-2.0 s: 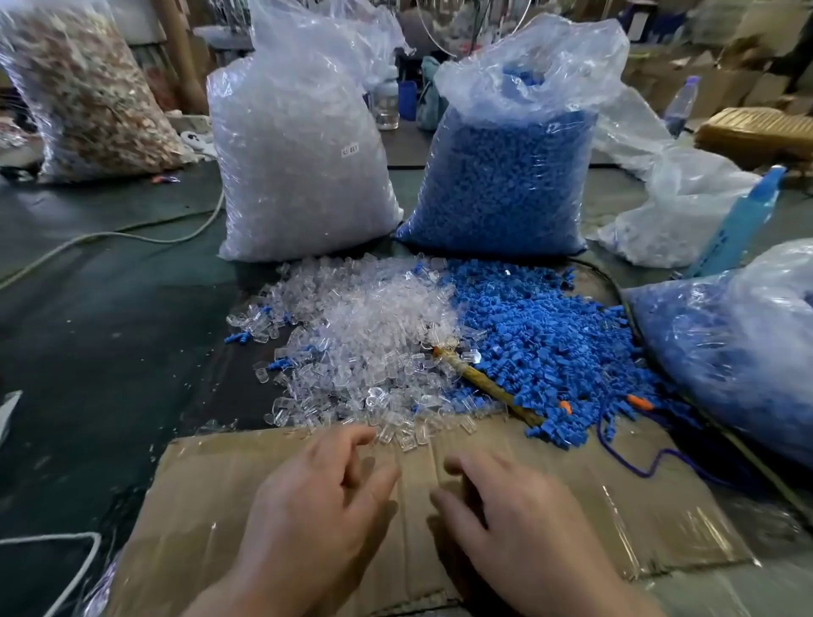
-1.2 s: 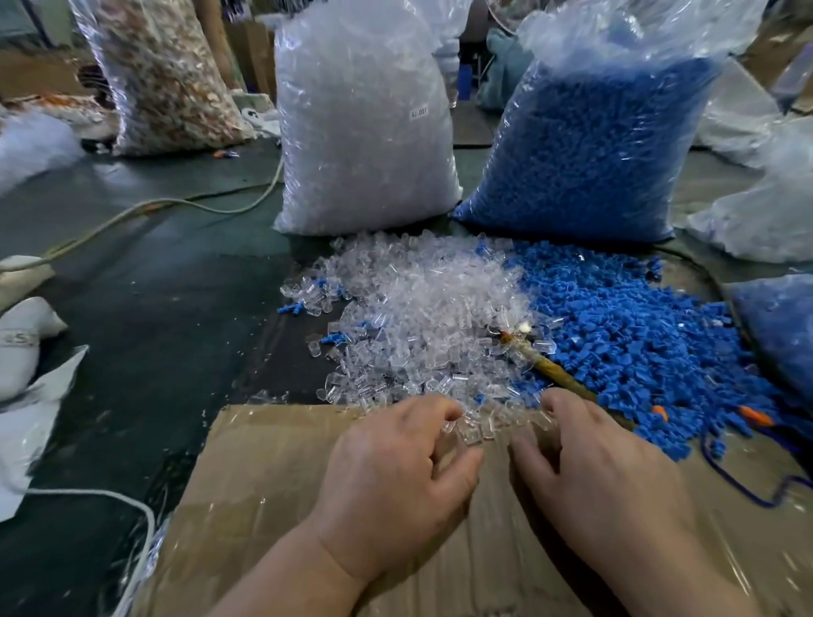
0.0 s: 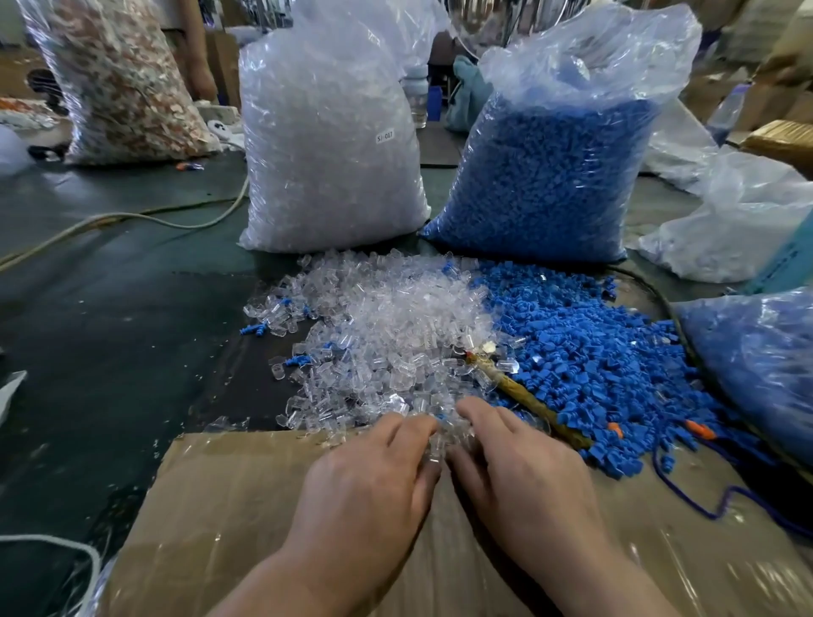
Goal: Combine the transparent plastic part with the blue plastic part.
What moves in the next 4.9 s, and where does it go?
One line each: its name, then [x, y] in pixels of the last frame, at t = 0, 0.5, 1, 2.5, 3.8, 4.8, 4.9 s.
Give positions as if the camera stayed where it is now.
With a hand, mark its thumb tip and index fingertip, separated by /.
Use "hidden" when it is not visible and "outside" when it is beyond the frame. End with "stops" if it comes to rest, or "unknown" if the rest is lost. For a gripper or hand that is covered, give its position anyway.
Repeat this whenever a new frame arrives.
left hand: [443, 463]/[437, 432] [441, 466]/[436, 435] [445, 471]/[444, 443] [438, 455]/[428, 442] [406, 425]/[405, 406] [491, 504]/[486, 487] [477, 485]/[472, 476]
right hand: [441, 448]/[449, 399] [447, 471]/[447, 428] [452, 446]/[457, 424] [452, 448]/[463, 442] [453, 424]/[460, 429] [500, 436]/[529, 433] [497, 436]/[519, 418]

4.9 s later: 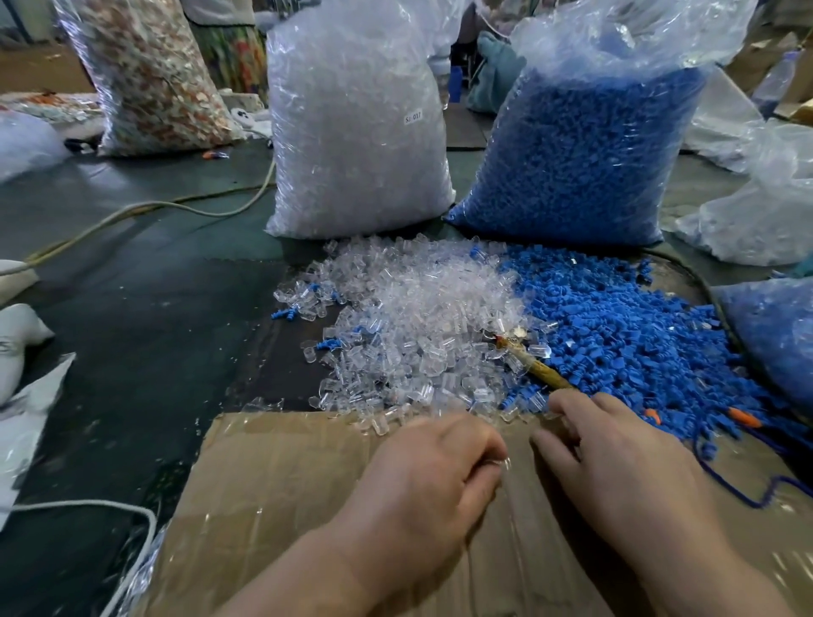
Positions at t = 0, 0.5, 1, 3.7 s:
left hand: [509, 466]/[504, 456] [485, 456]/[486, 439] [449, 422]/[451, 399] unknown
right hand: [527, 419]/[549, 401] [487, 439]/[489, 428] [470, 470]/[470, 439] unknown

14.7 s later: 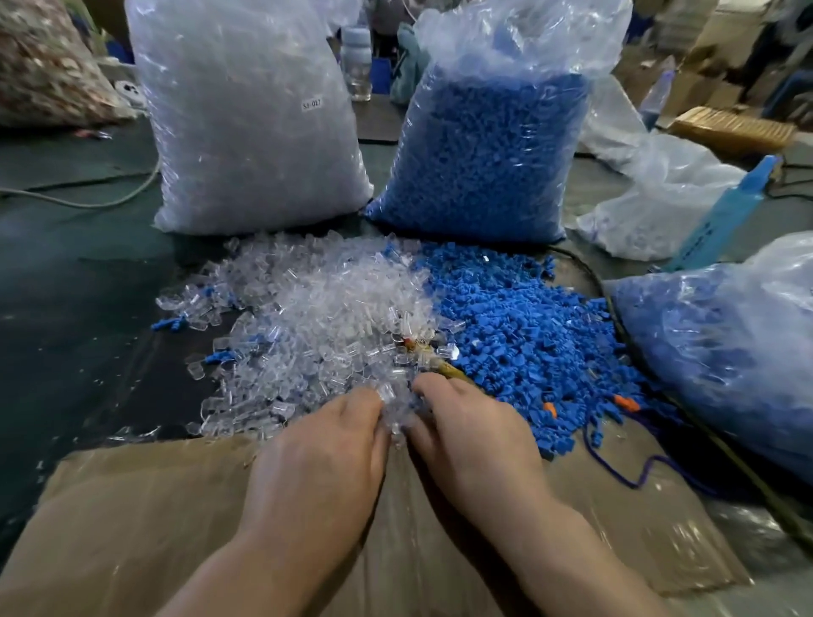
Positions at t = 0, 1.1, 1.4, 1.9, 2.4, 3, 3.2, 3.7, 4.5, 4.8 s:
small transparent plastic part: hidden [387, 414] [383, 418] [381, 412] [358, 384] [360, 386] [359, 385] [368, 388] [371, 391] [370, 397]
small blue plastic part: hidden hidden [465, 341] [464, 341] [455, 344] [405, 373] [383, 386] [373, 397] [375, 398] [372, 406]
left hand: [401, 420]/[379, 422] [397, 428]/[386, 413] [386, 425]/[381, 406] [395, 419]/[389, 392] [356, 390]/[358, 391] [361, 391]/[353, 387] [356, 395]/[350, 390] [365, 400]/[358, 391] [376, 400]/[366, 394] [375, 410]/[369, 399]
right hand: [398, 413]/[411, 402] [462, 356]/[461, 331] [452, 353]/[452, 334] [452, 348]/[441, 328] [453, 347]/[441, 346] [388, 385]/[395, 372] [376, 395]/[377, 392] [377, 408]/[372, 388] [379, 405]/[369, 389] [385, 408]/[365, 391]

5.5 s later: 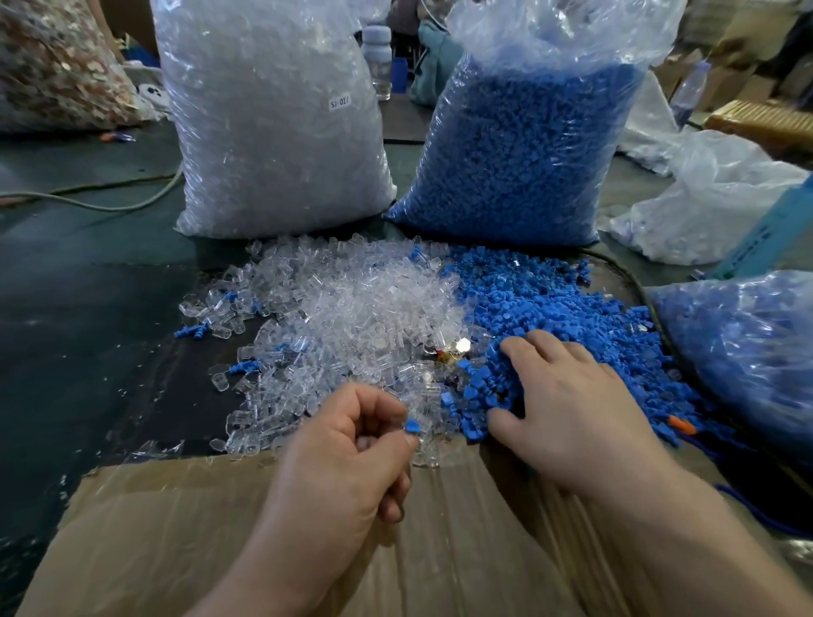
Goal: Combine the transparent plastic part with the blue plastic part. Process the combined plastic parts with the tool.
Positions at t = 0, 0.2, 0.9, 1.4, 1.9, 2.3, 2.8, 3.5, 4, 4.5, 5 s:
small transparent plastic part: [410, 419] [412, 419] [416, 423] [417, 423] [414, 417] [412, 413] [397, 394] [406, 399] [383, 374] stops
small blue plastic part: [413, 427] [415, 428] [417, 432] [418, 431] [415, 426] [413, 421] [398, 403] [407, 408] [379, 383] [368, 376] [372, 377]
metal pliers with yellow and red handles: [453, 361] [453, 361] [496, 372] [509, 296] [561, 247] [594, 276] [448, 341] [511, 321] [478, 356] [450, 391] [481, 360]
left hand: [411, 441]/[409, 428] [414, 437]/[412, 426] [416, 440]/[418, 428] [413, 439]/[412, 429] [413, 435]/[411, 430] [412, 430]/[403, 420] [414, 426]/[394, 401] [423, 435]/[405, 410] [395, 409]/[374, 376] [388, 408]/[362, 370] [388, 389]/[363, 367]
right hand: [479, 402]/[497, 334] [470, 415]/[477, 324] [507, 380]/[526, 384] [515, 316]/[527, 329] [532, 295]/[510, 285] [555, 339]/[563, 309] [489, 394]/[488, 296] [529, 350]/[527, 279] [517, 387]/[503, 296] [488, 392]/[453, 334] [505, 385]/[483, 316]

